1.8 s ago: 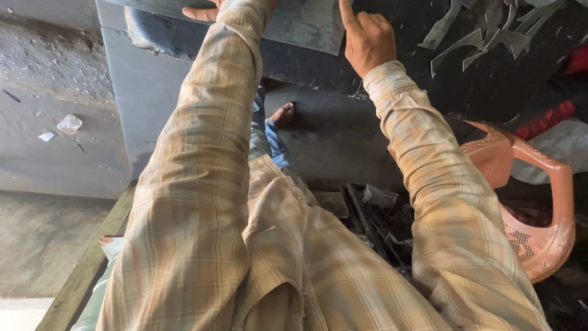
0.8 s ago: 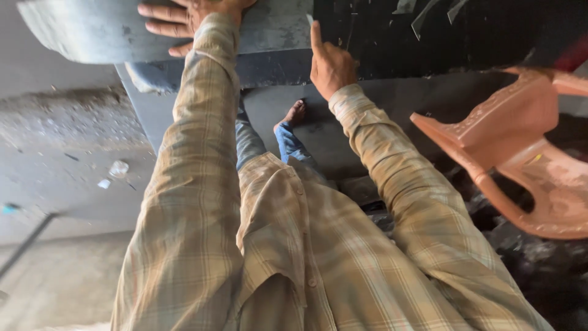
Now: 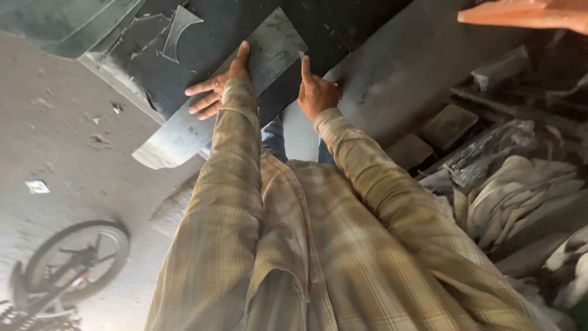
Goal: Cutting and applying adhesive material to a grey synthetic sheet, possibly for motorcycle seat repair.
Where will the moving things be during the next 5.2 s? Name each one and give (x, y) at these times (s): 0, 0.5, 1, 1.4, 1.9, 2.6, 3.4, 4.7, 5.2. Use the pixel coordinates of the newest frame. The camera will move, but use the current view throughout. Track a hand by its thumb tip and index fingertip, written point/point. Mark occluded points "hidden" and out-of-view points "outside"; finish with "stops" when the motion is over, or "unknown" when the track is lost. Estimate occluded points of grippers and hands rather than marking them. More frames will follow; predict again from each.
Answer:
long grey synthetic strip: (216, 92) (222, 97) (222, 97) (249, 118) (345, 151) (384, 171) (379, 169) (370, 190) (355, 208)
yellow-handled cutter blade: (302, 57) (298, 68) (323, 15) (342, 20) (370, 66) (421, 154) stops
left hand: (245, 41)/(186, 96) (244, 42)/(189, 98) (243, 49)/(191, 100) (285, 89)/(243, 54) (374, 89)/(368, 73) (405, 94)/(387, 76) (405, 103)/(386, 86) (405, 109)/(380, 92) (393, 134)/(367, 132)
right hand: (304, 83)/(306, 54) (294, 86)/(301, 65) (312, 38)/(322, 22) (335, 53)/(328, 50) (404, 94)/(456, 53) (427, 103)/(477, 55) (424, 89)/(427, 60) (422, 131)/(443, 90) (404, 154)/(390, 123)

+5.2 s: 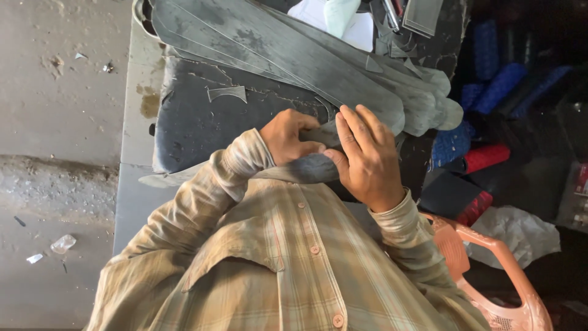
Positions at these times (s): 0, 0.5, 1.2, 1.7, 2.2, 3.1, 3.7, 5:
long grey synthetic strip: (266, 173) (236, 170) (232, 180) (242, 184) (249, 169) (233, 161) (237, 160) (294, 195)
left hand: (321, 153)/(308, 144) (319, 166)/(319, 164) (345, 165)/(342, 153) (344, 154)/(341, 143) (339, 156)/(336, 149) (326, 153)/(306, 146) (330, 146)/(311, 141) (354, 160)/(341, 150)
right hand: (326, 151)/(339, 115) (324, 165)/(331, 142) (358, 132)/(359, 132) unknown

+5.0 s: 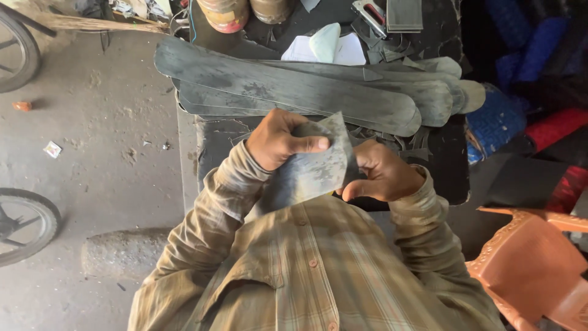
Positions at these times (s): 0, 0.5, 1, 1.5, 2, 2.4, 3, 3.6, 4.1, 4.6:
long grey synthetic strip: (280, 191) (288, 207) (286, 202) (283, 190) (288, 193) (289, 195) (292, 201) (290, 198) (293, 205) (284, 204)
left hand: (326, 145)/(320, 141) (328, 146)/(334, 152) (310, 133)/(306, 144) (294, 119)/(264, 146) (299, 121)/(269, 146) (297, 124)/(277, 143) (322, 141)/(295, 150) (323, 159)/(308, 157) (307, 171)/(281, 146) (303, 197)/(300, 177)
right hand: (347, 201)/(339, 188) (345, 179)/(337, 174) (344, 149)/(334, 140) (319, 142)/(332, 129) (318, 146)/(328, 132) (318, 144)/(329, 146) (349, 147)/(347, 135) (343, 154)/(348, 142) (317, 184)/(333, 157) (316, 199)/(321, 189)

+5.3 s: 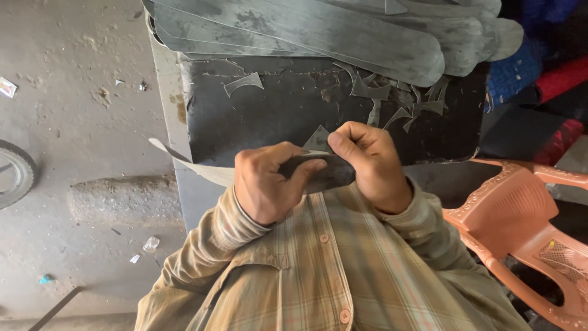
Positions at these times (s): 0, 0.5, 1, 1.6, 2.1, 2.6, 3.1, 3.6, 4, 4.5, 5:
long grey synthetic strip: (239, 177) (218, 152) (270, 141) (194, 166) (207, 165) (196, 178) (253, 167) (286, 211) (293, 215) (294, 201) (289, 159)
yellow-handled cutter blade: (342, 147) (342, 147) (342, 147) (367, 124) (327, 107) (321, 108) (401, 121) (372, 185) (370, 206) (381, 184) (359, 197)
left hand: (319, 164)/(305, 162) (311, 142)/(307, 141) (290, 100)/(278, 100) (278, 113)/(274, 113) (282, 124)/(274, 129) (289, 133)/(286, 135) (281, 103)/(270, 115) (337, 173)/(329, 175) (343, 182)/(335, 180) (333, 166)/(327, 164) (317, 94)/(295, 113)
right hand: (334, 138)/(332, 151) (339, 126)/(336, 144) (368, 111)/(370, 125) (333, 136)/(336, 139) (302, 126)/(300, 136) (304, 130)/(303, 137) (374, 154)/(370, 158) (361, 180)/(342, 182) (370, 187)/(346, 189) (379, 165)/(378, 181) (360, 162)/(352, 171)

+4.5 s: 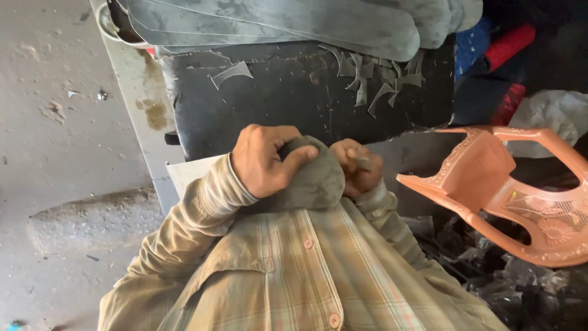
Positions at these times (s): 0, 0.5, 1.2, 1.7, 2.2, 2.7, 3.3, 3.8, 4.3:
long grey synthetic strip: (276, 198) (265, 158) (292, 194) (232, 127) (258, 143) (337, 130) (259, 33) (213, 24) (213, 24)
yellow-handled cutter blade: (360, 161) (343, 172) (431, 118) (334, 142) hidden (521, 93) (451, 70) (426, 87) (434, 84)
left hand: (312, 154)/(305, 154) (287, 85)/(268, 106) (326, 137)/(311, 143) (311, 96)/(309, 79) (313, 81)/(302, 76) (198, 169)/(188, 156) outside (298, 109)/(288, 94) (315, 35)/(310, 48)
right hand: (354, 149)/(355, 166) (336, 148)/(329, 158) (400, 89)/(403, 101) (359, 94)/(353, 102) (342, 107)/(337, 109) (505, 105)/(497, 102) (448, 88)/(452, 82) (393, 125)/(390, 123) (367, 135)/(364, 138)

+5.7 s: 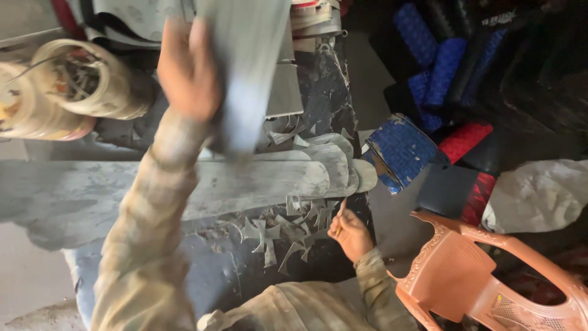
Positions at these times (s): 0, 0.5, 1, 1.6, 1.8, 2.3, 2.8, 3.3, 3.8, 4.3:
yellow-handled cutter blade: (343, 207) (333, 185) (224, 225) (199, 236) (183, 242) hidden hidden hidden hidden hidden
long grey synthetic strip: (243, 64) (184, 290) (89, 311) (39, 315) (61, 303) (56, 295) stops
left hand: (198, 33)/(199, 36) outside unknown
right hand: (340, 218)/(338, 215) (328, 180)/(321, 180) (221, 234)/(220, 232) (202, 241)/(198, 228) (190, 245)/(179, 237) (189, 246)/(174, 239) (192, 242)/(178, 237) (199, 239)/(182, 233) (198, 234)/(181, 228) (204, 232)/(191, 226)

